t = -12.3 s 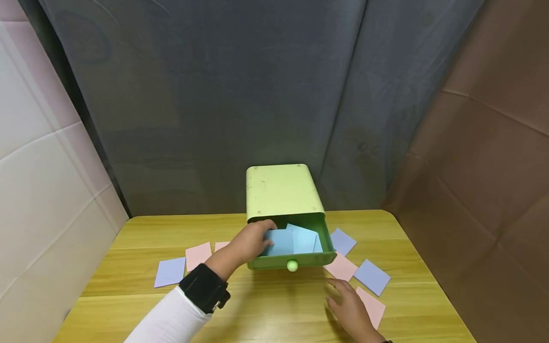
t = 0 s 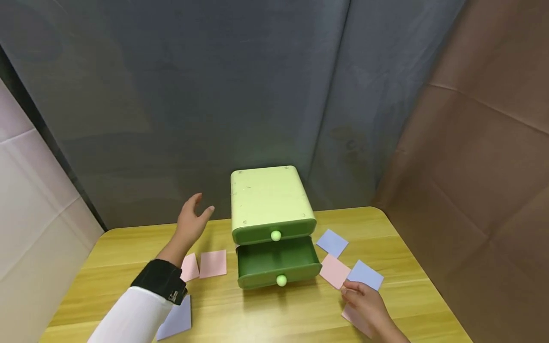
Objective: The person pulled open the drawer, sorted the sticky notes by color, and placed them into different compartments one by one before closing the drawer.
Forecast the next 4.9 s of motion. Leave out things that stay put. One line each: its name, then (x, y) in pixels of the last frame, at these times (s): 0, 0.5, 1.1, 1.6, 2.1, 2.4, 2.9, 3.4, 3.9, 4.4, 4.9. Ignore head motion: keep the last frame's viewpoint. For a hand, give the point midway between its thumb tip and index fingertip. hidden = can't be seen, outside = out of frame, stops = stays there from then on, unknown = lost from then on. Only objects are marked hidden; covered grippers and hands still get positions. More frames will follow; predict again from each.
pink sticky note pad: (355, 318) (355, 318) (355, 318) (357, 314) (357, 313) (358, 314) (358, 315) (357, 318) (358, 315) (352, 286) (338, 267)
left hand: (211, 199) (206, 220) (215, 248) (220, 262) (225, 269) (226, 270) (227, 273) (226, 273) (225, 274) (223, 275) (219, 277)
right hand: (349, 288) (368, 289) (372, 302) (365, 306) (367, 308) (367, 309) (368, 312) (370, 313) (370, 310) (362, 281) (352, 261)

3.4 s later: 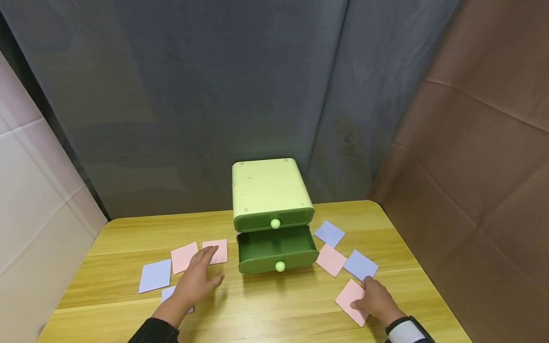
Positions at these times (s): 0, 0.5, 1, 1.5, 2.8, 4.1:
pink sticky note pad: (352, 301) (352, 299) (347, 270) (334, 252) (290, 242) (287, 247)
left hand: (227, 261) (226, 262) (224, 262) (221, 264) (216, 268) (215, 269)
right hand: (364, 299) (364, 296) (357, 268) (347, 249) (303, 242) (296, 244)

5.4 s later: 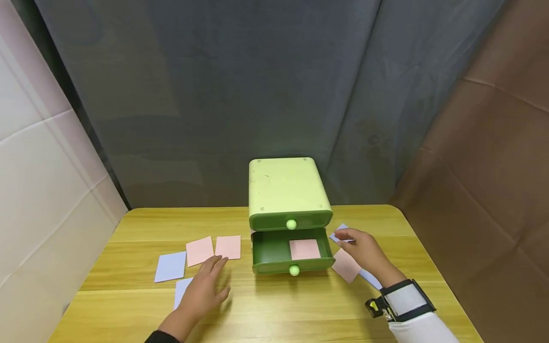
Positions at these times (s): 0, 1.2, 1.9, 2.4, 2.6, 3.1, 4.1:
right hand: (343, 239) (353, 252) (350, 262) (350, 265) (350, 265) (350, 266) (354, 264)

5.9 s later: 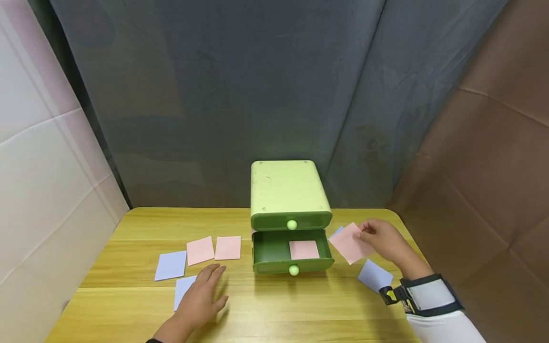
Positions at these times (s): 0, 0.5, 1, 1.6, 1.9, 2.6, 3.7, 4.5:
pink sticky note pad: (351, 243) (331, 237) (317, 244) (310, 249) stops
left hand: (232, 282) (230, 282) (229, 282) (227, 284) (225, 284) (225, 284) (219, 273) (227, 249)
right hand: (365, 235) (344, 231) (329, 237) (317, 246) (312, 245) (313, 239) (336, 242) (364, 277)

